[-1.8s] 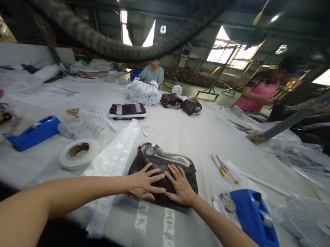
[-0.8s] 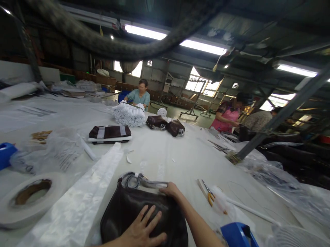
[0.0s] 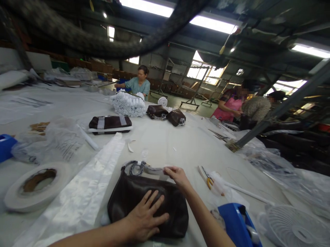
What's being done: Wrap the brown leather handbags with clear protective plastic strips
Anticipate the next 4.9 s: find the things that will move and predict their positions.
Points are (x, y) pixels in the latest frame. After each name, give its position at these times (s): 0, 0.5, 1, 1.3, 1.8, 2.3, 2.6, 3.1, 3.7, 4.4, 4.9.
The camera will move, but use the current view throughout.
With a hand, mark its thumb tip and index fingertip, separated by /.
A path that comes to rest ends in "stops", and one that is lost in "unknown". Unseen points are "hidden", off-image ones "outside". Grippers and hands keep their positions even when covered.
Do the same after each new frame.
brown leather handbag: (147, 203) (145, 204) (146, 207) (146, 206) (146, 205) (144, 212) (147, 214) (145, 215) (146, 219) (146, 216) (145, 215)
clear plastic strip: (166, 172) (165, 211) (164, 213) (165, 207) (164, 204) (170, 222) (172, 226) (169, 230) (166, 238) (166, 227) (166, 219)
left hand: (158, 232)/(169, 215) (156, 231)/(161, 216) (155, 235)/(166, 227) (155, 235)/(166, 227) (161, 240)/(167, 227) (161, 244)/(167, 231) (161, 246)/(168, 234) outside/(167, 235) outside (159, 233)/(165, 217) outside/(169, 240)
right hand: (164, 169)/(163, 172) (169, 225)/(163, 222) (165, 242)/(162, 236) (163, 232)/(161, 210) (160, 235)/(161, 212) outside outside outside outside (169, 221)/(166, 224) (167, 220)/(166, 223)

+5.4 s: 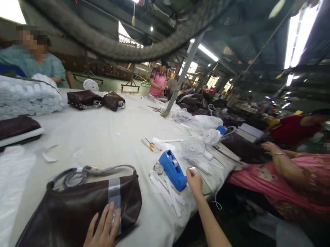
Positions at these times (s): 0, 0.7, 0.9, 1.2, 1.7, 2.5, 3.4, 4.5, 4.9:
brown leather handbag: (85, 211) (84, 213) (85, 211) (88, 211) (89, 208) (90, 208) (87, 206) (85, 188) (89, 187)
clear plastic strip: (114, 200) (115, 202) (116, 201) (114, 198) (107, 200) (108, 197) (100, 203) stops
piece of clear tape: hidden (189, 177) (189, 186) (179, 187) (111, 197) hidden hidden hidden hidden
left hand: (117, 229)/(120, 210) (116, 230)/(121, 211) (115, 230)/(120, 211) (114, 226)/(120, 208) (114, 220)/(118, 206) (119, 222)/(117, 205) (31, 182)/(39, 185) (77, 161)/(74, 164) (69, 162)/(74, 165)
right hand: (186, 169)/(184, 171) (191, 178)/(190, 181) (192, 186)/(191, 192) (178, 188)/(178, 191) (116, 196)/(118, 200) (114, 175)/(118, 166) (93, 182)/(91, 177) (77, 173)/(72, 175) (77, 171)/(70, 173)

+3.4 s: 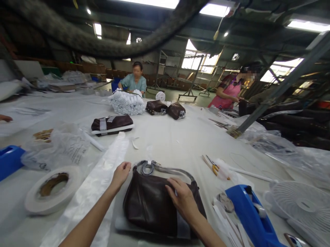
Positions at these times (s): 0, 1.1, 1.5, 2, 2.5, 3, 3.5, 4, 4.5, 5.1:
brown leather handbag: (162, 204) (157, 185) (159, 186) (158, 185) (158, 185) (158, 186) (159, 187) (160, 187) (163, 196) (165, 208)
clear plastic strip: (150, 151) (150, 151) (150, 151) (150, 151) (150, 151) (150, 151) (148, 167) (147, 167) (147, 189) (147, 193)
left hand: (132, 163)/(133, 166) (149, 158)/(147, 159) (149, 158)/(148, 160) (140, 167)/(146, 157) (142, 171)/(149, 161) (143, 171)/(150, 164) (146, 174)/(148, 151) (149, 161)/(148, 150) (150, 176)/(146, 162) (145, 238)/(143, 184)
right hand: (168, 185)/(165, 179) (153, 168)/(150, 169) (153, 168)/(149, 166) (155, 167)/(151, 165) (155, 166)/(151, 165) (155, 166)/(151, 164) (155, 165)/(151, 163) (154, 168)/(151, 168) (162, 180)/(151, 166) (154, 200)/(147, 199)

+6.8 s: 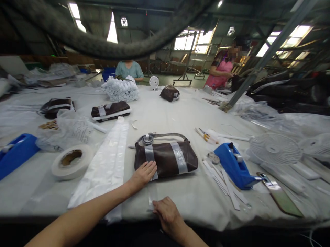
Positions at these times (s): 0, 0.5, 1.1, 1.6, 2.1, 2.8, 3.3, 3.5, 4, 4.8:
clear plastic strip: (152, 163) (150, 162) (149, 165) (150, 169) (149, 166) (149, 157) (149, 159) (149, 160) (149, 163) (149, 164)
left hand: (149, 174)/(157, 168) (151, 177)/(157, 171) (149, 173)/(155, 170) (149, 177)/(154, 176) (148, 182)/(155, 180) (144, 176)/(150, 167) (149, 175)/(151, 165) (149, 175)/(151, 166) (150, 175)/(151, 166) (148, 181)/(151, 171)
right hand: (157, 209)/(151, 207) (148, 151)/(147, 146) (139, 147)/(141, 146) (139, 147)/(140, 146) (147, 162)/(143, 158) (151, 178)/(148, 167) (155, 179)/(151, 170) (164, 208)/(155, 195) (156, 206)/(150, 209) (154, 188)/(147, 193)

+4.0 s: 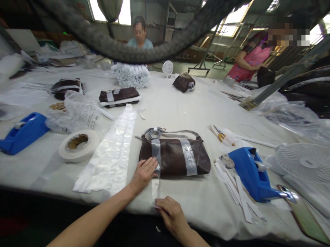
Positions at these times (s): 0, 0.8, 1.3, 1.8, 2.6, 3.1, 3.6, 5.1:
brown leather handbag: (173, 157) (175, 162) (175, 159) (176, 157) (176, 162) (175, 165) (175, 168) hidden
left hand: (156, 172)/(158, 163) (153, 178)/(158, 168) (154, 167)/(154, 160) (154, 163)/(156, 157) (154, 173)/(162, 164) (156, 182)/(163, 163) (161, 186)/(164, 164) unknown
right hand: (160, 206)/(154, 207) (161, 192)/(153, 195) (158, 155)/(158, 158) (158, 155)/(159, 157) (175, 142)/(177, 145) (154, 136)/(155, 131) (154, 141)/(156, 133) unknown

